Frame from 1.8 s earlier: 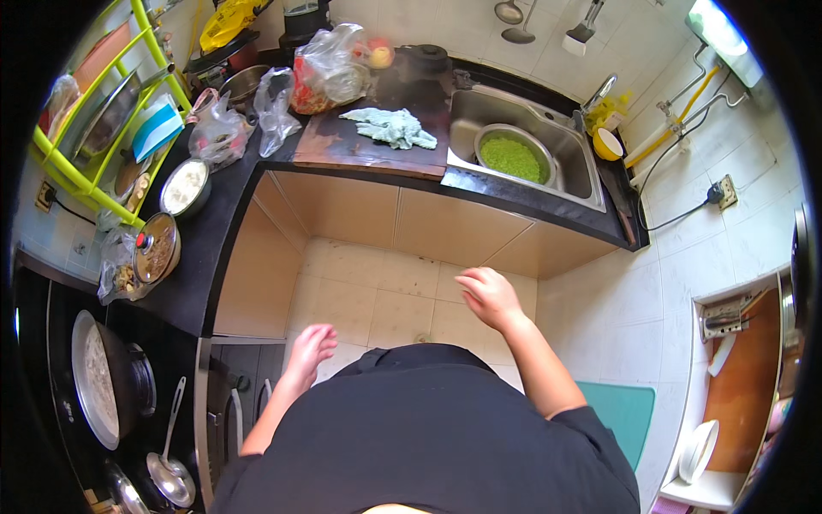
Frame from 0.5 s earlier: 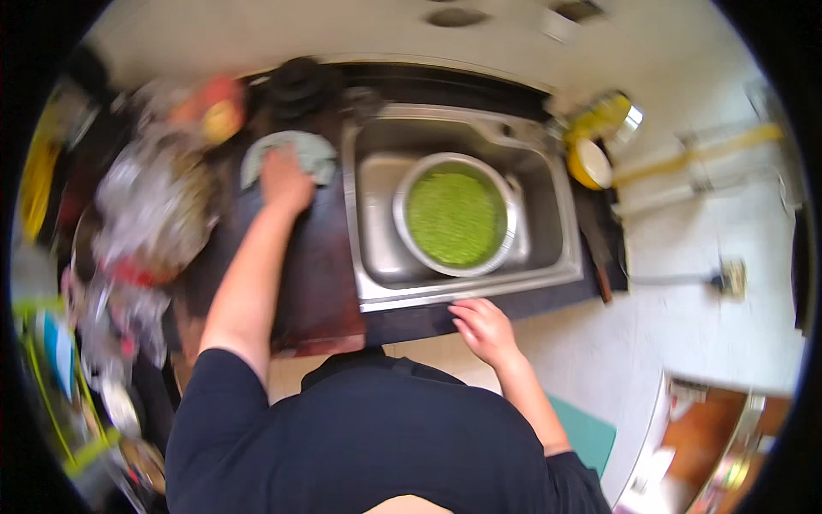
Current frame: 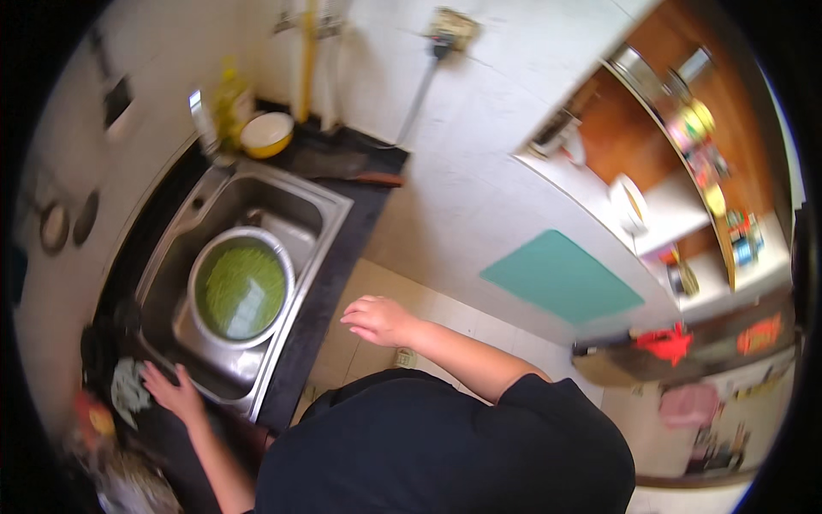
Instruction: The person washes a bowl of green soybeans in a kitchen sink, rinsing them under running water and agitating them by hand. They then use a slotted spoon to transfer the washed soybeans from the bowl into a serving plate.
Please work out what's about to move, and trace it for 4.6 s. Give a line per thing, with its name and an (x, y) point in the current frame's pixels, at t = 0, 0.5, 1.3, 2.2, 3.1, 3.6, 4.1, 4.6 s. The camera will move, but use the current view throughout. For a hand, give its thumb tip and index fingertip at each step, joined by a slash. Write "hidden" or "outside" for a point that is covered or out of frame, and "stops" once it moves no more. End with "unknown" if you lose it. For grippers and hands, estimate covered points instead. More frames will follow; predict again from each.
left hand: (175, 367)/(147, 363) (389, 313)/(384, 281) (347, 328)/(336, 308) (456, 271)/(454, 260) (519, 249)/(519, 241) (514, 254)/(513, 247) (520, 256)/(518, 249) unknown
right hand: (355, 330)/(348, 323) (476, 314)/(472, 304) (465, 297)/(458, 286) (635, 219)/(634, 217) (627, 214)/(626, 208) (630, 213)/(627, 206) (629, 228)/(627, 226) (629, 229)/(628, 226)

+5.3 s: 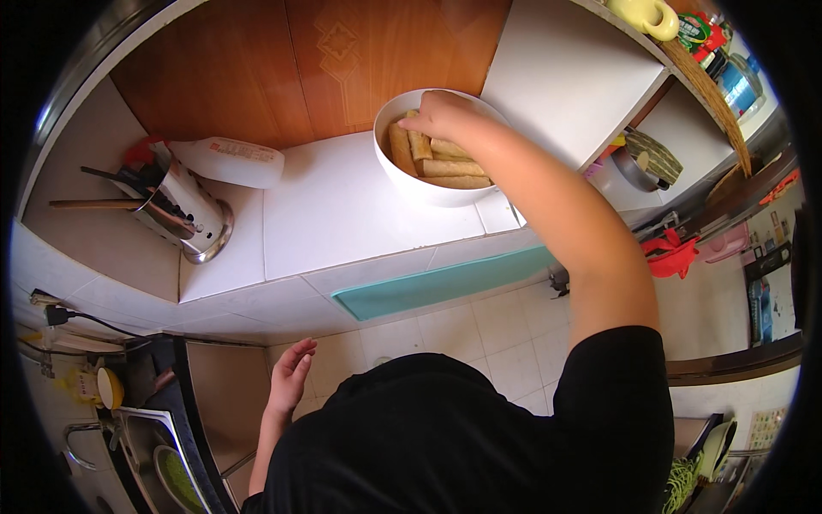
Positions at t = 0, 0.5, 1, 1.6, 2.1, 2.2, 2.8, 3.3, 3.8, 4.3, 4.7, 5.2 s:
right hand: (411, 126)/(432, 126) (404, 128)/(427, 128) (456, 130)/(455, 126) (472, 130)/(466, 127) (456, 121)/(454, 118) (456, 124)/(454, 120) (465, 122)/(458, 113) (464, 136)/(460, 130) (415, 146)/(412, 140) (430, 142)/(439, 136) (427, 147)/(437, 144) (418, 151)/(425, 152)

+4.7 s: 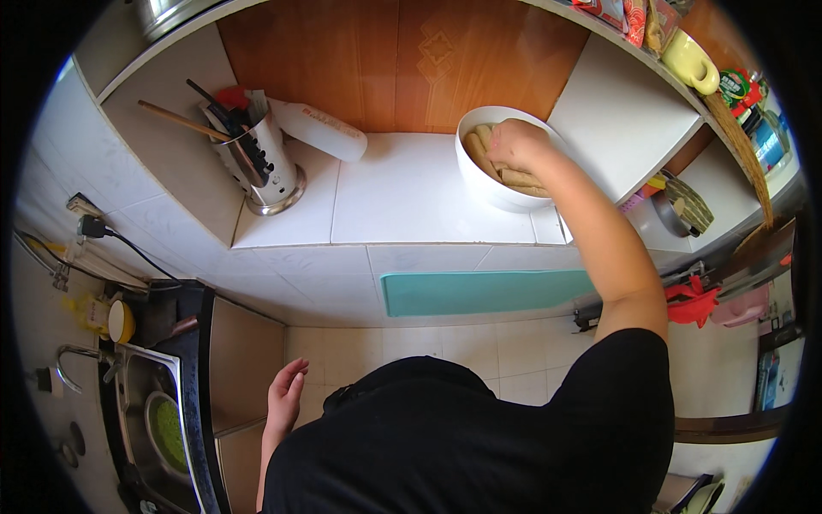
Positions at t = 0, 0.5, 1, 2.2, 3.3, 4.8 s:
left hand: (301, 376)/(301, 362) (289, 387)/(288, 373) (271, 399)/(271, 384) (184, 473)/(183, 468) (186, 436)/(182, 439) (184, 456)/(180, 451)
right hand: (495, 158)/(503, 157) (487, 159)/(492, 162) (489, 135)/(496, 133) (169, 417)/(165, 411) (186, 418)/(179, 402) (171, 382)/(171, 371)

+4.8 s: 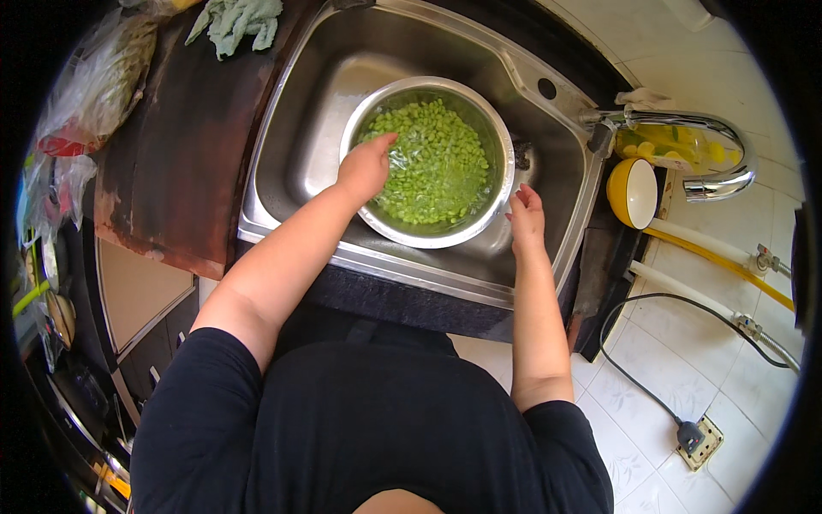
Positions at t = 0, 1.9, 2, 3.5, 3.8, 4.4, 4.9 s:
left hand: (382, 150)/(391, 135) (342, 119)/(344, 116) stops
right hand: (511, 193)/(521, 186) (492, 189)/(499, 188) stops

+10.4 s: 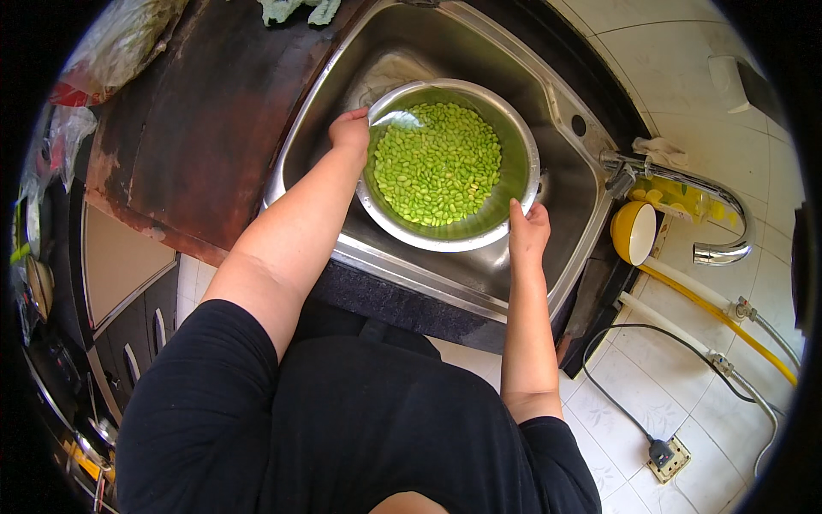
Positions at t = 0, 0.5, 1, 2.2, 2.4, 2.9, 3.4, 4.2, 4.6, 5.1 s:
steel bowl of green soybeans: (447, 164) (446, 164) (446, 163) (444, 161) (444, 161) (446, 160) (450, 159) (449, 170) (452, 172) (374, 164)
left hand: (367, 118)/(368, 110) (367, 119)/(368, 111) (366, 121)/(368, 111) (360, 117)/(362, 109) (361, 114)/(362, 109) (364, 109)/(366, 114) (368, 101)/(371, 105) (394, 121)/(390, 114) (441, 180)/(439, 138) (217, 147)/(222, 131)
right hand: (512, 202)/(514, 204) (512, 202)/(516, 204) (513, 200)/(516, 202) (514, 197)/(518, 199) (517, 193)/(518, 200) (517, 189)/(516, 187) (519, 194)/(519, 191) (508, 216)/(510, 227) (524, 191)/(538, 188) (397, 87)/(398, 88)

